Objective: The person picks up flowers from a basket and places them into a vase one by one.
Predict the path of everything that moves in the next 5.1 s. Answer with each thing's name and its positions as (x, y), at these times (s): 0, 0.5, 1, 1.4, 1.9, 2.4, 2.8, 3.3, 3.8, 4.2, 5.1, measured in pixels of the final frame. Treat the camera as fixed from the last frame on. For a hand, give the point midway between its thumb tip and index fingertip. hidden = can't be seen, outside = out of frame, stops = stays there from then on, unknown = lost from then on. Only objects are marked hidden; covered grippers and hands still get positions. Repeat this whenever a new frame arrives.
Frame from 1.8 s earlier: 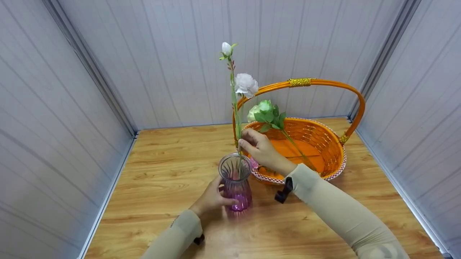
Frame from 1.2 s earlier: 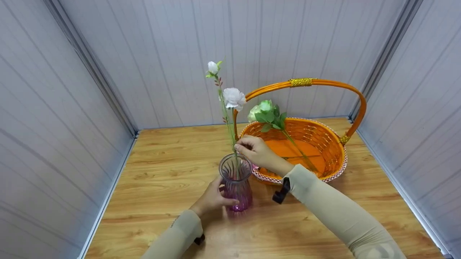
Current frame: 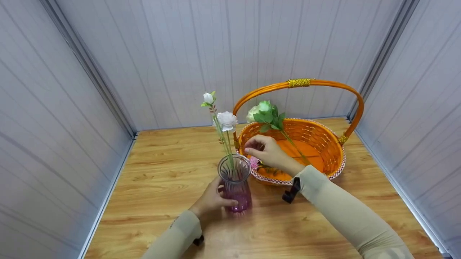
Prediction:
right hand: (243, 148) (252, 147) (261, 146) (269, 147) (277, 149) (281, 153) (284, 155) (288, 157) (289, 161) (289, 162) (292, 169)

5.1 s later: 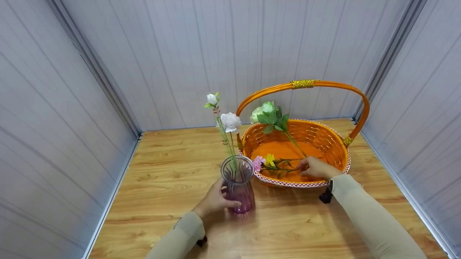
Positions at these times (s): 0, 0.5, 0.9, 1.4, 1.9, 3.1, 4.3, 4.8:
pink carnation: (273, 169) (275, 167) (274, 159) (273, 145) (273, 130) (280, 120) (322, 121) (327, 113)
right hand: (296, 171) (298, 167) (298, 162) (297, 155) (295, 148) (287, 148) (283, 145) (286, 139)

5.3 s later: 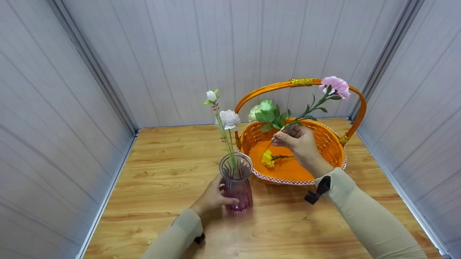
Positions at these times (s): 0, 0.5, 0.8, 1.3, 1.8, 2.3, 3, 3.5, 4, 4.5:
pink carnation: (318, 103) (308, 99) (295, 100) (276, 101) (261, 103) (247, 107) (240, 120) (247, 129) stops
right hand: (277, 132) (265, 130) (255, 136) (248, 141) (243, 143) (239, 148) (237, 160) (246, 157) (259, 156) (266, 152)

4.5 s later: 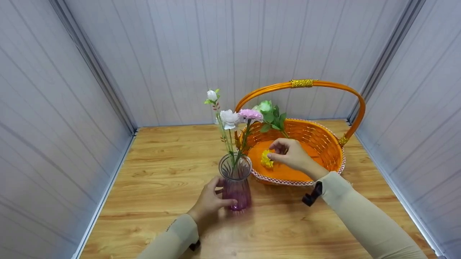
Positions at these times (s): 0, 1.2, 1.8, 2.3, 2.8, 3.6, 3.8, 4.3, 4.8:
yellow carnation: (268, 160) (268, 160) (268, 160) (268, 160) (268, 160) (268, 160) (268, 160) (278, 160) (279, 164)
right hand: (266, 152) (283, 151) (286, 156) (286, 156) (285, 157) (283, 160) (283, 160) (285, 163) (286, 168)

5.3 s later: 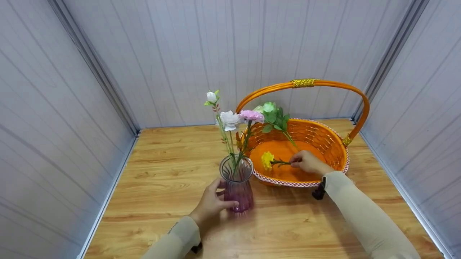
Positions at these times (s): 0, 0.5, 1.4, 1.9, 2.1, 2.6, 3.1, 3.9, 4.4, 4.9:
yellow carnation: (275, 162) (276, 149) (280, 140) (286, 130) (289, 127) (294, 122) (300, 119) (308, 117) (307, 115) (299, 114)
right hand: (288, 163) (287, 157) (288, 153) (289, 145) (289, 144) (290, 140) (290, 138) (290, 137) (288, 134) (278, 134)

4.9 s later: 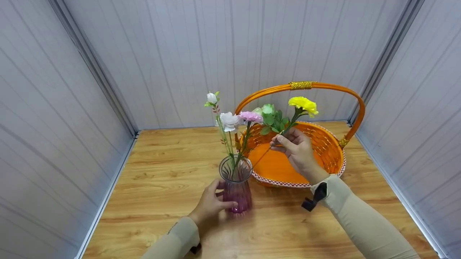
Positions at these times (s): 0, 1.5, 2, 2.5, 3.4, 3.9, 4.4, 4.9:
yellow carnation: (297, 115) (246, 132) (240, 137) (237, 163) stops
right hand: (276, 135) (244, 152) (240, 159) (244, 161) (259, 157) (269, 155) (277, 153) (285, 151)

